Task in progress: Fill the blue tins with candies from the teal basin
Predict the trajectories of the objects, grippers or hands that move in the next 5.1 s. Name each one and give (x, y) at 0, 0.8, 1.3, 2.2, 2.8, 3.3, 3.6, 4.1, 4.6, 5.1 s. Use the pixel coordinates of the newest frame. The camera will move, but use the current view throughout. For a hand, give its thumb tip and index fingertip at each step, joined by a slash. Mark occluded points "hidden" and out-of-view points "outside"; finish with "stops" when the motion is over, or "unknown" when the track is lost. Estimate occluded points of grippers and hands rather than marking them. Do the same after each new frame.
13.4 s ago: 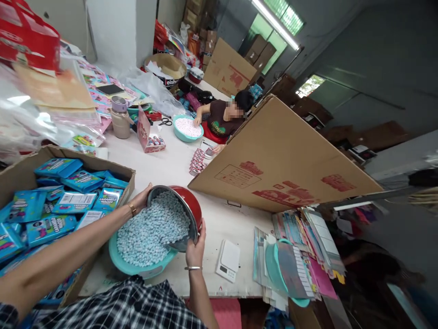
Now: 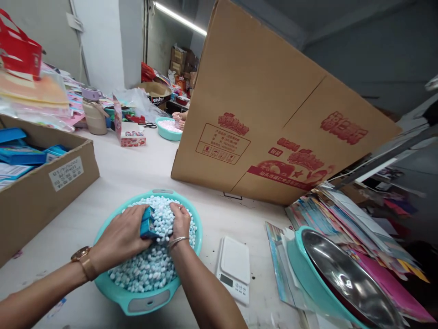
pair of blue candy tins: (149, 224) (150, 215) (150, 215) (134, 227) (153, 221) (150, 212) (151, 211) (153, 214) (153, 215) (155, 217)
left hand: (148, 236)/(149, 209) (152, 226)/(148, 204) (154, 229)/(148, 206) (132, 239)/(137, 218) (154, 230)/(152, 206) (151, 227)/(146, 204) (150, 227)/(148, 204) (154, 224)/(148, 202) (158, 225)/(154, 202) (159, 227)/(153, 204)

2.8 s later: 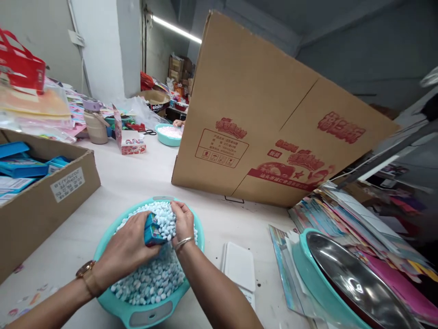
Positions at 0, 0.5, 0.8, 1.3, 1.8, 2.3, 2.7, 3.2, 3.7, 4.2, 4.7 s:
pair of blue candy tins: (154, 229) (151, 221) (152, 220) (154, 222) (154, 223) (156, 226) (155, 230) (154, 229) (152, 226) (139, 225) (135, 236)
left hand: (155, 239)/(152, 214) (152, 237)/(147, 213) (151, 236)/(149, 212) (155, 233)/(149, 211) (159, 234)/(155, 210) (160, 236)/(154, 212) (156, 238)/(153, 214) (159, 239)/(151, 213) (160, 237)/(152, 210) (152, 233)/(142, 208) (128, 257)/(135, 216)
right hand: (172, 202)/(172, 204) (162, 202)/(163, 202) (161, 202)/(163, 203) (162, 203)/(162, 203) (164, 202)/(164, 203) (166, 203)/(166, 205) (168, 203)/(166, 205) (170, 203)/(164, 207) (174, 200)/(160, 202) (184, 202)/(173, 197) (159, 249)/(174, 204)

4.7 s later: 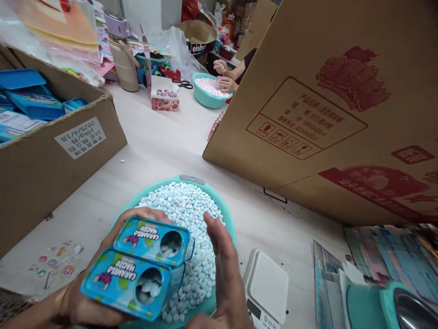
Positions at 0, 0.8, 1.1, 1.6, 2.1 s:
pair of blue candy tins: (140, 265) (150, 246) (164, 243) (166, 243) (175, 246)
left hand: (120, 325)/(147, 219) (155, 264)/(151, 215) (167, 254)/(164, 218) (173, 264)/(169, 217) (179, 262)/(175, 216)
right hand: (178, 309)/(212, 219) (207, 216)/(209, 218) (227, 207)/(218, 209) (233, 214)/(222, 217) (216, 232)/(199, 202)

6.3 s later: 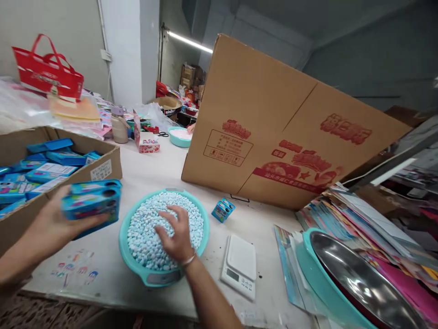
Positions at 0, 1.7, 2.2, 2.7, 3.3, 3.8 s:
pair of blue candy tins: (93, 203) (166, 204) (164, 204) (159, 204) (150, 213) (162, 208)
left hand: (108, 216)/(101, 198) (157, 217)/(163, 198) (158, 215)/(164, 197) (156, 213)/(164, 195) (142, 223)/(156, 201) (160, 217)/(165, 198)
right hand: (151, 228)/(155, 210) (175, 188)/(175, 190) (177, 183)/(177, 185) unknown

